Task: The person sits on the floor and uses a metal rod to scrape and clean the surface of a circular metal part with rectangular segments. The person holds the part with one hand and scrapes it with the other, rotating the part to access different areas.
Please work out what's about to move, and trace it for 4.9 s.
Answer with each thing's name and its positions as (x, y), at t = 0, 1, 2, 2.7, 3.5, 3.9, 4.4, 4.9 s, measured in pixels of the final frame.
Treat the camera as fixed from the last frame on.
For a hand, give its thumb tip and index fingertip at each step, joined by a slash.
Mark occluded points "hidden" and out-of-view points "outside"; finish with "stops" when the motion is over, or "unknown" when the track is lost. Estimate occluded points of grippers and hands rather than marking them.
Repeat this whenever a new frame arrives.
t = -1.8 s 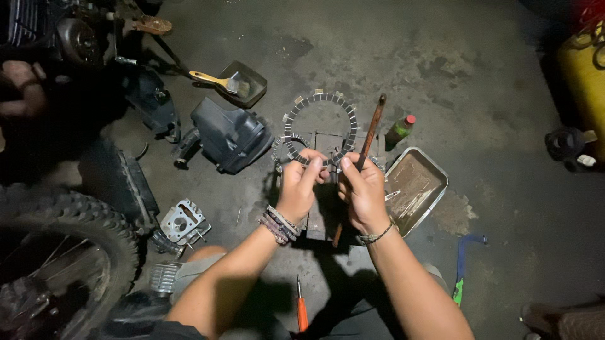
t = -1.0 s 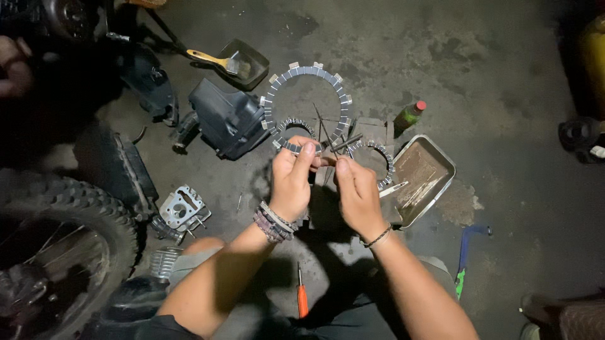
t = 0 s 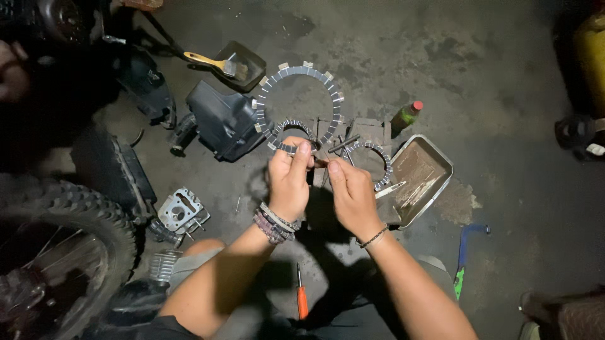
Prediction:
segmented clutch friction plate ring: (299, 109) (276, 107) (251, 95) (284, 108) (228, 90) (266, 120) (273, 158) (283, 180)
thin flat rusty metal rod: (321, 161) (309, 147) (309, 149) (311, 145) (315, 154) (321, 177) (328, 210) (309, 220)
left hand: (303, 143)/(313, 151) (285, 136)/(294, 143) (266, 126)/(277, 131) (293, 139)/(302, 148) (244, 122)/(256, 127) (278, 156)/(289, 158) (281, 186)/(290, 192) (291, 209)/(301, 219)
right hand: (337, 163)/(321, 171) (329, 179)/(311, 149) (332, 181)/(309, 152) (333, 177)/(314, 149) (334, 188)/(315, 159) (339, 206)/(328, 179) (340, 245)/(332, 216) (328, 252)/(312, 231)

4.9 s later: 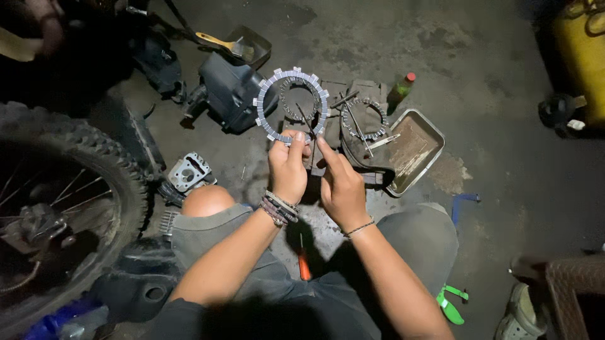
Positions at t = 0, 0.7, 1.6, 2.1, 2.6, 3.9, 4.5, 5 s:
segmented clutch friction plate ring: (292, 107) (282, 100) (287, 100) (295, 102) (292, 103) (286, 101) (255, 87) (282, 96)
left hand: (298, 134)/(307, 144) (290, 130)/(298, 143) (294, 132)/(301, 144) (299, 135)/(306, 147) (296, 135)/(304, 150) (292, 132)/(299, 143) (268, 120)/(278, 125) (289, 129)/(300, 135)

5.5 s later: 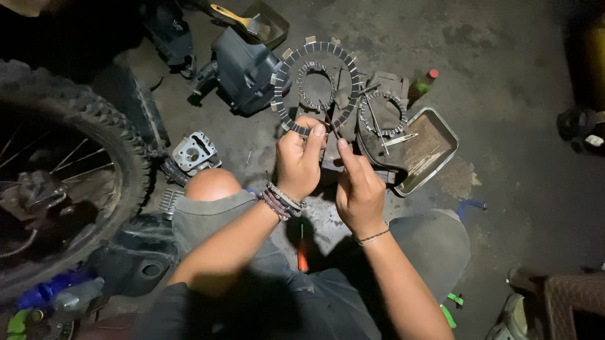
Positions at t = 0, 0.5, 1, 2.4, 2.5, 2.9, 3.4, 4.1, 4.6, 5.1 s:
segmented clutch friction plate ring: (316, 87) (312, 85) (313, 87) (307, 83) (306, 82) (304, 82) (304, 81) (309, 85) (317, 91) (317, 92)
left hand: (316, 124)/(325, 137) (313, 122)/(321, 133) (313, 124)/(322, 133) (310, 120)/(319, 131) (309, 120)/(317, 132) (310, 120)/(318, 129) (308, 118)/(316, 129) (313, 120)/(320, 130) (320, 124)/(325, 138) (319, 121)/(323, 138)

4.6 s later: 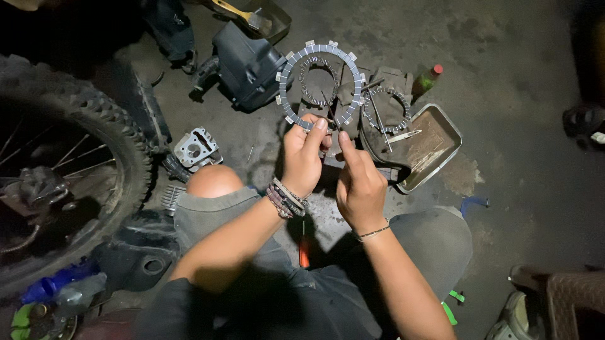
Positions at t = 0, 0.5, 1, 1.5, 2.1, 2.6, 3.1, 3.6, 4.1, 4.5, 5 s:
segmented clutch friction plate ring: (320, 87) (320, 87) (315, 89) (294, 80) (309, 86) (308, 84) (308, 83) (302, 81) stops
thin flat rusty metal rod: (338, 127) (338, 130) (335, 129) (344, 129) (334, 129) (334, 130) (330, 135) stops
left hand: (323, 120)/(327, 135) (322, 117)/(326, 134) (317, 116)/(320, 129) (298, 105)/(306, 114) (313, 114)/(320, 127) (313, 116)/(319, 129) (319, 125)/(319, 127) (314, 126)/(313, 132) (312, 124)/(311, 131) (315, 126)/(313, 131) (316, 128)/(314, 135)
right hand: (351, 165)/(343, 137) (353, 165)/(342, 137) (351, 166)/(339, 138) (356, 165)/(349, 132) (349, 166)/(339, 137) (350, 166)/(337, 138) (347, 168)/(332, 140) stops

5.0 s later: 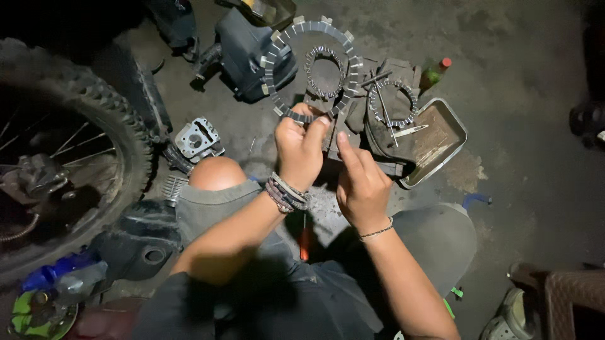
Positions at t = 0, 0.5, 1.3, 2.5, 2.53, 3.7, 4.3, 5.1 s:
left hand: (324, 120)/(321, 128) (325, 120)/(323, 129) (312, 106)/(321, 112) (314, 107)/(321, 114) (312, 106)/(320, 113) (314, 111)/(325, 115) (323, 111)/(332, 115) (327, 122)/(331, 123)

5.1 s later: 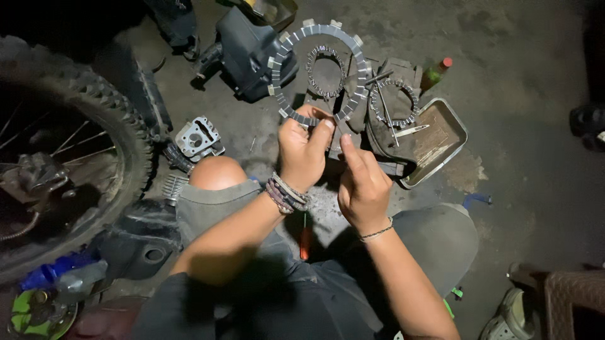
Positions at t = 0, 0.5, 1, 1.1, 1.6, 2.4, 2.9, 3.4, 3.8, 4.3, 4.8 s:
segmented clutch friction plate ring: (320, 75) (324, 79) (288, 57) (270, 52) (286, 53) (306, 65) (313, 71) (309, 68) (294, 59) (299, 59) (305, 63)
left hand: (329, 122)/(333, 123) (334, 121)/(337, 123) (305, 102)/(309, 109) (290, 95)/(296, 99) (297, 99)/(313, 103) (312, 109)/(324, 116) (320, 112)/(330, 123) (316, 106)/(327, 119) (302, 97)/(315, 107) (310, 102)/(324, 106) (313, 105)/(329, 118)
right hand: (356, 163)/(342, 140) (356, 163)/(348, 140) (357, 168)/(342, 146) (360, 169)/(355, 145) (358, 165)/(352, 140) (356, 162)/(345, 139) (358, 161)/(347, 135) (360, 163)/(347, 135) (360, 165)/(351, 136) (356, 160)/(348, 135) (357, 161)/(346, 135)

